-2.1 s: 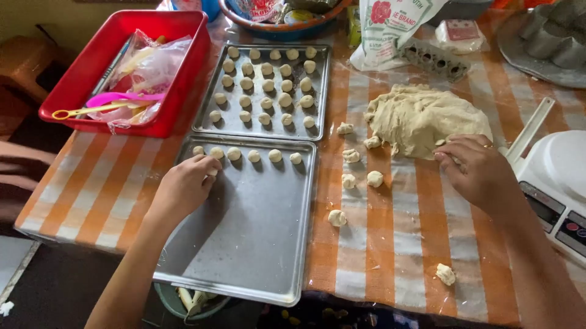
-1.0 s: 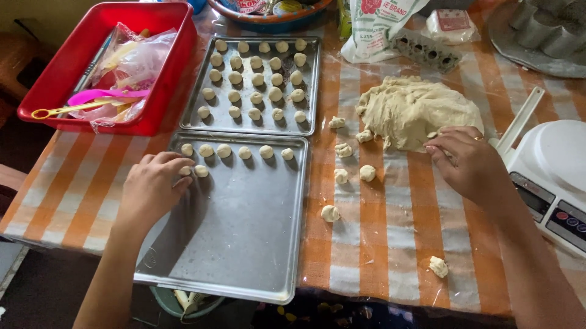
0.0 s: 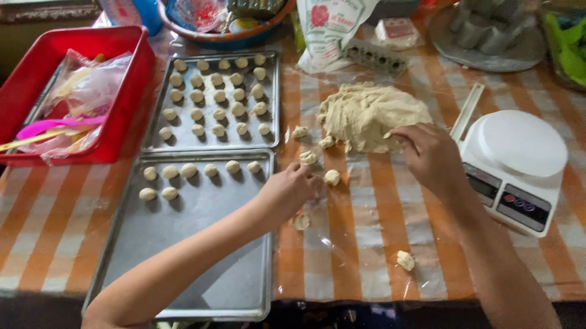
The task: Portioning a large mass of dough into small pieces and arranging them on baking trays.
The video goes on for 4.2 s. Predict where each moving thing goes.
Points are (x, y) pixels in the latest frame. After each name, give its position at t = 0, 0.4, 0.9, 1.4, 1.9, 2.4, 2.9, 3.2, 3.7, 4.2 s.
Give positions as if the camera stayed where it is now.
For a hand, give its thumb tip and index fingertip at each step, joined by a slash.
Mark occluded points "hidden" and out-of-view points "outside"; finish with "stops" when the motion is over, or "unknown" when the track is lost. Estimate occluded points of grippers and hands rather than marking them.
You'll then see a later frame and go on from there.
left hand: (313, 199)/(315, 185) (371, 192)/(379, 197) (379, 214)/(392, 197) (294, 151)/(303, 130) (297, 176)/(303, 150) (289, 186)/(301, 177) (301, 200)/(305, 181) (302, 195)/(298, 187) (302, 182)/(300, 186) (300, 185)/(298, 187)
right hand: (396, 139)/(392, 133) (407, 137)/(393, 133) (411, 140)/(388, 138) (361, 203)/(344, 177) (384, 208)/(373, 199) (381, 196)/(363, 176) (370, 214)/(352, 192) (359, 211)/(341, 189) (357, 203)/(345, 178) (356, 188)/(344, 163)

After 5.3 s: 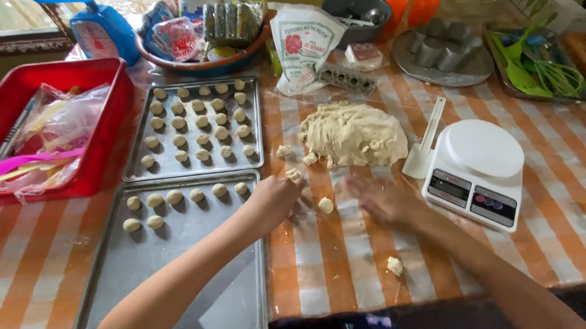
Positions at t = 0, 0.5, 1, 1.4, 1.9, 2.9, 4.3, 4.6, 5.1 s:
left hand: (291, 200)/(296, 193) (290, 199)/(291, 200) (291, 200)/(290, 201) (290, 197)/(290, 201) (291, 199)/(292, 204) (357, 187)/(364, 168) (180, 224)/(176, 220) (231, 200)/(228, 187) (313, 238)/(319, 240)
right hand: (360, 207)/(348, 189) (343, 212)/(330, 183) (347, 215)/(330, 196) (353, 209)/(340, 196) (353, 230)/(334, 216) (367, 164)/(348, 151) (370, 171)/(356, 166) (385, 265)/(358, 234) (378, 206)/(367, 197)

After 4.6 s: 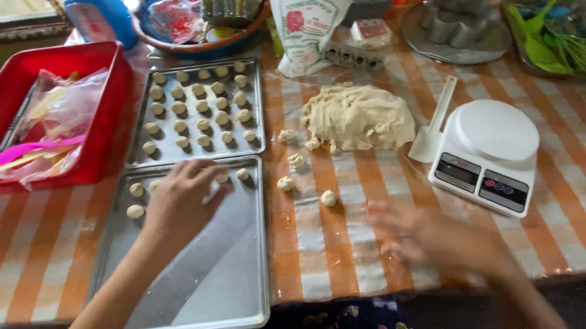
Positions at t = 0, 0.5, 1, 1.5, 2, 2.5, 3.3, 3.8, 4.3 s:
left hand: (230, 186)/(228, 172) (315, 224)/(321, 225) (305, 229)/(318, 241) (319, 223)/(325, 225) (173, 192)/(178, 183) (179, 215)/(183, 202) (334, 253)/(338, 235) (316, 238)/(331, 242) (313, 238)/(327, 242)
right hand: (387, 250)/(360, 219) (381, 191)/(369, 182) (349, 184)/(344, 161) (348, 196)/(335, 167) (368, 219)/(350, 201) (369, 216)/(349, 191) (357, 200)/(346, 172) (358, 179)/(346, 157) (339, 178)/(334, 152)

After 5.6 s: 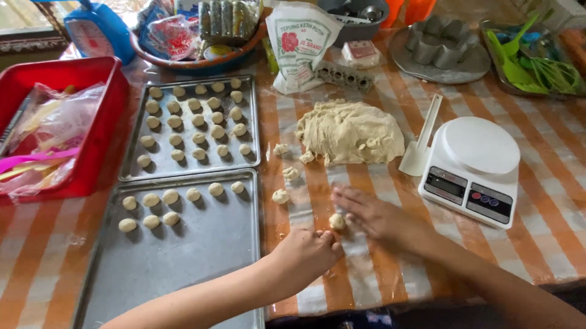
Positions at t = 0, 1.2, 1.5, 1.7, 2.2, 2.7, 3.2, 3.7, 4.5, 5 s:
left hand: (307, 251)/(330, 245) (326, 256)/(320, 248) (340, 215)/(344, 202) (346, 210)/(351, 203) (269, 189)/(286, 170) (193, 221)/(196, 212) (222, 206)/(222, 206) (346, 194)/(347, 178) (330, 245)/(317, 212) (326, 245)/(314, 215)
right hand: (349, 219)/(329, 195) (358, 208)/(339, 194) (351, 185)/(336, 174) (375, 166)/(362, 152) (369, 172)/(356, 162) (364, 174)/(351, 168) (362, 177)/(350, 172) (360, 171)/(344, 165) (330, 207)/(317, 187) (343, 205)/(332, 189)

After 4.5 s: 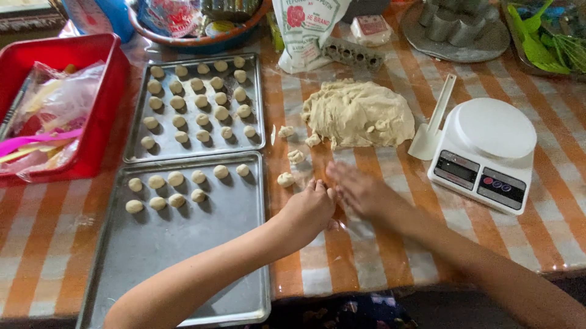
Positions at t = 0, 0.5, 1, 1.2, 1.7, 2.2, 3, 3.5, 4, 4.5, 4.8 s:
left hand: (336, 229)/(323, 196) (332, 229)/(321, 199) (332, 227)/(318, 200) (333, 223)/(321, 199) (321, 206)/(318, 191) (333, 217)/(322, 199) (338, 221)/(324, 196) (323, 215)/(318, 199) (326, 215)/(321, 197) (332, 223)/(323, 201) (333, 222)/(320, 200)
right hand: (338, 191)/(324, 171) (350, 189)/(339, 173) (343, 177)/(341, 176) (347, 200)/(333, 185) (346, 183)/(346, 177) (339, 210)/(329, 194) (340, 213)/(328, 192) (347, 192)/(334, 166) (333, 186)/(325, 166) (331, 207)/(320, 186) (313, 192)/(312, 161)

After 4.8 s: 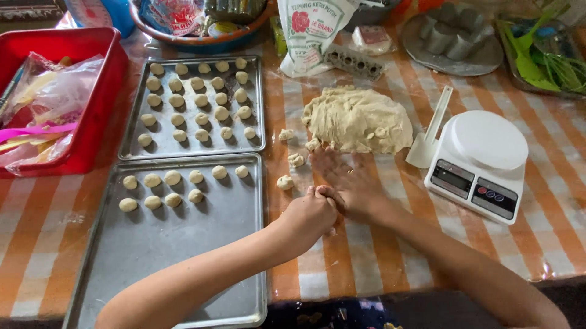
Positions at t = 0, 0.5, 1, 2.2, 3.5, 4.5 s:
small dough piece: hidden hidden hidden hidden (353, 170) (343, 178)
left hand: (332, 227)/(320, 204) (331, 221)/(319, 203) (328, 226)/(321, 205) (326, 224)/(320, 209) (353, 183)/(357, 161) (350, 182)/(354, 175)
right hand: (315, 195)/(314, 165) (331, 192)/(321, 166) (349, 193)/(337, 168) (337, 193)/(329, 168) (356, 175)/(359, 161) (389, 122)/(391, 120)

